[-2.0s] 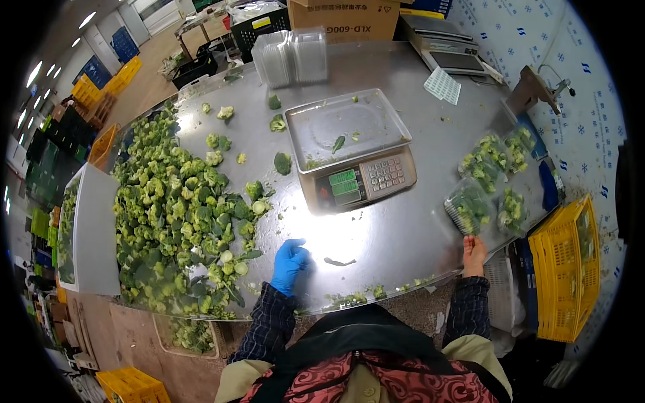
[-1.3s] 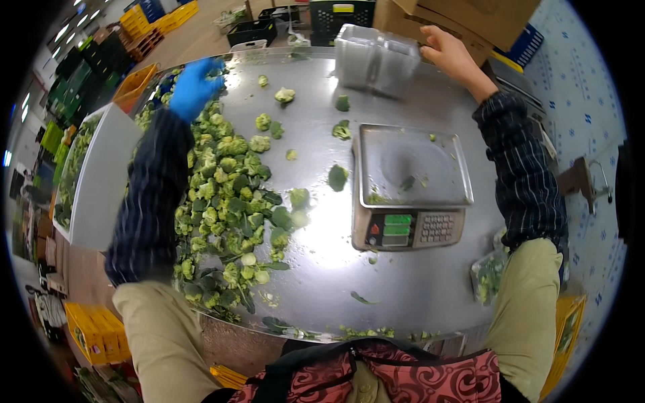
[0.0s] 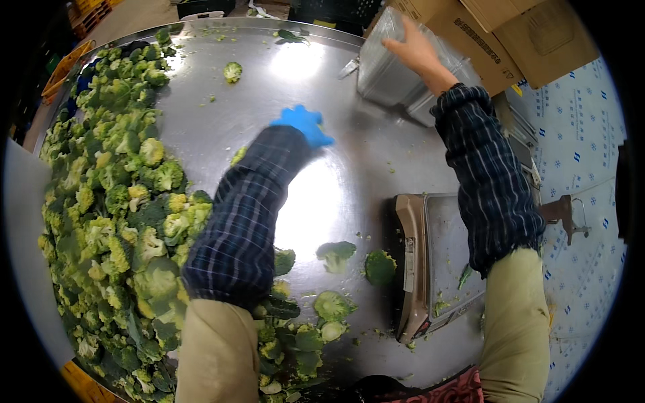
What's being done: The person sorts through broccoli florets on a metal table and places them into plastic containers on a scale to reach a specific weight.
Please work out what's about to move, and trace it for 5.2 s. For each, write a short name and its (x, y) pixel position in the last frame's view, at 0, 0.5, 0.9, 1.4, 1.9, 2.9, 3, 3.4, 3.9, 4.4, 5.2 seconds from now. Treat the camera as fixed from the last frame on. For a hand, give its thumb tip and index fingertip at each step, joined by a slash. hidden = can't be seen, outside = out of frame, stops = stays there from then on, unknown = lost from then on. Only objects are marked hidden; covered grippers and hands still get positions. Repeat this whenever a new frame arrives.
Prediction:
stack of clear plastic containers: (408, 73) (391, 84) (298, 149) (298, 160) (307, 188) stops
clear plastic clamshell container: hidden hidden hidden hidden (533, 155) (474, 239) stops
large broccoli floret: hidden hidden hidden (315, 343) (315, 343) (319, 318) (316, 312) (374, 348) (462, 356) (512, 268) (487, 272)
handful of broccoli florets: hidden hidden hidden hidden hidden hidden hidden hidden (242, 375) (420, 364) (463, 249)
pale broccoli floret: (240, 157) (232, 179) (232, 179) (232, 179) hidden hidden hidden hidden hidden hidden hidden
dark green broccoli floret: (362, 211) (347, 296) (333, 355) (323, 356) (323, 356) (323, 356) (323, 356) (323, 356) (323, 356) hidden hidden
stemmed broccoli floret: (336, 255) (266, 235) (266, 235) (266, 235) hidden hidden hidden hidden hidden hidden hidden
left hand: (325, 141)/(316, 123) (361, 241)/(361, 238) (301, 351)/(308, 331) (146, 229)/(129, 212) (280, 359)/(261, 336) (301, 396)/(285, 382) (300, 392)/(288, 370) (287, 389)/(284, 377) (254, 385)/(250, 386) (429, 367)/(424, 368) (457, 247)/(454, 234)
right hand: (382, 33)/(397, 16) (422, 107)/(428, 109) (375, 210)/(368, 196) (360, 176)/(355, 166) (550, 224)/(547, 210) (327, 321)/(310, 304) (327, 316)/(311, 296) (396, 344)/(369, 336) (479, 361)/(452, 345) (517, 278)/(510, 255) (490, 260)/(497, 231)

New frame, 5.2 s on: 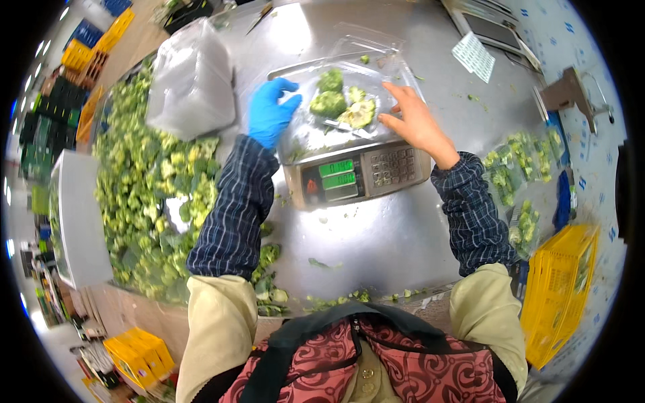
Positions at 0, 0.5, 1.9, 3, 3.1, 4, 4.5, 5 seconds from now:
pair of broccoli florets: hidden hidden (201, 180) (342, 94) (341, 91) (318, 97) stops
pair of broccoli florets: hidden hidden (275, 216) (358, 93) (356, 90) (333, 104) stops
left hand: (306, 97)/(302, 88) (234, 191)/(218, 172) (197, 195)/(188, 180) (359, 108)/(338, 73) (360, 104)/(338, 76) (238, 125)/(233, 106) (323, 106)/(316, 90) (312, 95)/(309, 88)
right hand: (391, 114)/(393, 83) (356, 128)/(345, 91) (279, 199)/(267, 187) (361, 85)/(361, 82) (360, 83)/(360, 82) (407, 101)/(409, 90) (391, 109)/(394, 92) (385, 107)/(387, 90)

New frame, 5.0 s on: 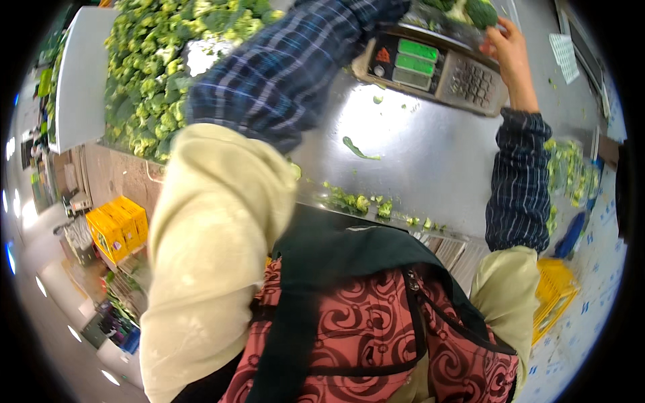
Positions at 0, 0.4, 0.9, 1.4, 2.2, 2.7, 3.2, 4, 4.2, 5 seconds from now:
clear plastic clamshell container: (459, 17) (459, 17) (459, 17) (459, 17) (459, 17) (459, 17) (459, 17) (459, 17) (459, 17) outside
small broccoli floret: hidden (235, 98) (242, 94) (418, 83) (463, 13) (486, 11) (463, 5) (450, 9) stops
left hand: outside (372, 131)/(376, 111) (242, 105)/(236, 93) (414, 96)/(403, 66) (272, 85)/(267, 74) (126, 146)/(109, 138) outside outside outside (454, 17)/outside
right hand: (488, 29)/(491, 18) (490, 34)/(495, 24) (499, 69)/(502, 59) (444, 92)/(440, 67) (465, 28)/(457, 9) (491, 22)/(498, 9) (465, 20)/outside (503, 21)/(500, 10) outside outside

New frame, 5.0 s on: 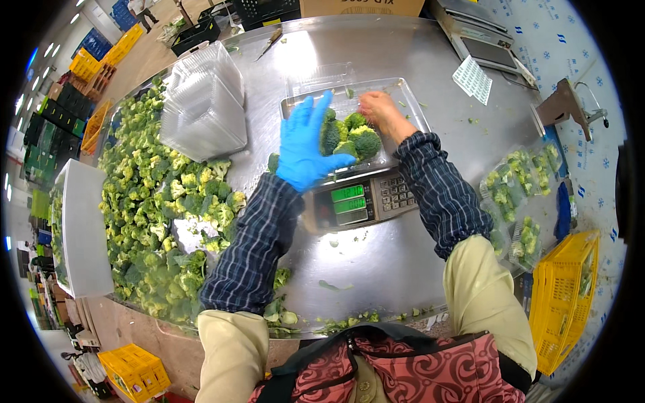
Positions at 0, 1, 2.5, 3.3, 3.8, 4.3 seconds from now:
clear plastic clamshell container: (338, 126) (334, 140) (498, 159) (473, 145) stops
left hand: (350, 159)/(323, 96) (294, 160)/(285, 154) (321, 226)/(324, 208) (231, 265)/(221, 245) (211, 293)/(196, 277) (176, 294)/(163, 285)
right hand: (359, 94)/(358, 96) (383, 156)/(374, 130) (496, 177)/(491, 175) (217, 127)/(214, 115) (212, 108)/(218, 103) (214, 102)/(221, 100)

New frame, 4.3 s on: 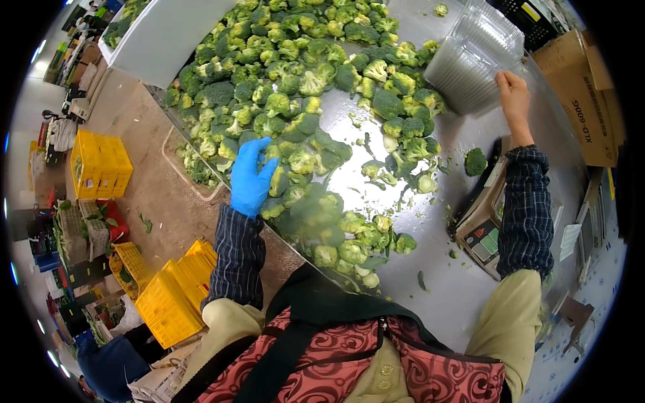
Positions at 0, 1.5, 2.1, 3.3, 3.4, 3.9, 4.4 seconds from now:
large bunch of broccoli florets: hidden hidden hidden (379, 81) (432, 94) (551, 195) (523, 189)
left hand: (276, 162)/(269, 140) (302, 140)/(301, 100) (294, 133)/(285, 95) (384, 115)/(376, 40) (449, 129)/(445, 48) (551, 214)/(579, 178) (546, 204)/(552, 175)
right hand: (499, 72)/(499, 74) (427, 136)/(433, 108) (365, 113)/(364, 81) (425, 101)/(415, 64) (481, 122)/(474, 80) (569, 237)/(576, 211) (536, 220)/(557, 202)

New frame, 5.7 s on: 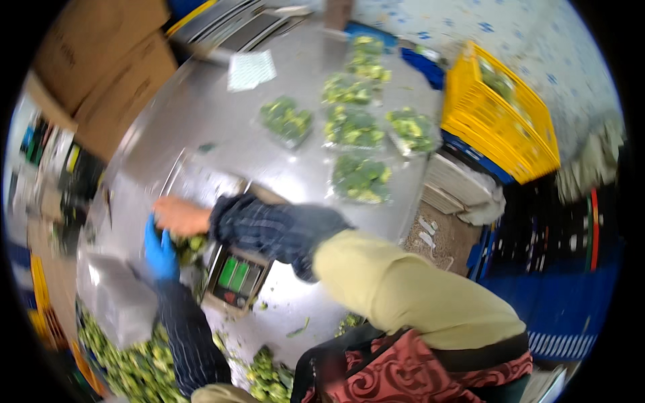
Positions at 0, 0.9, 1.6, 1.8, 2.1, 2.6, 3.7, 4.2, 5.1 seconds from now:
round broccoli floret: hidden hidden hidden hidden (267, 378) (258, 367) (201, 231) (197, 250) (197, 250)
light green broccoli floret: hidden hidden hidden hidden hidden hidden hidden (193, 347) (281, 373)
left hand: (164, 231)/(151, 217) (148, 328)/(141, 317) (243, 377)/(225, 373) (282, 382)/(247, 375) (275, 382)/(254, 380) (242, 374)/(233, 360) (199, 361)/(190, 359) (191, 346)/(188, 345) (278, 384)/(280, 381)
right hand: (168, 230)/(157, 220) (211, 195)/(212, 179) (206, 208)/(196, 188) (208, 212)/(193, 198) (254, 286)/(240, 285) (273, 373)/(244, 366) (202, 227)/(196, 221) (193, 241)/(179, 235) (278, 372)/(273, 369)

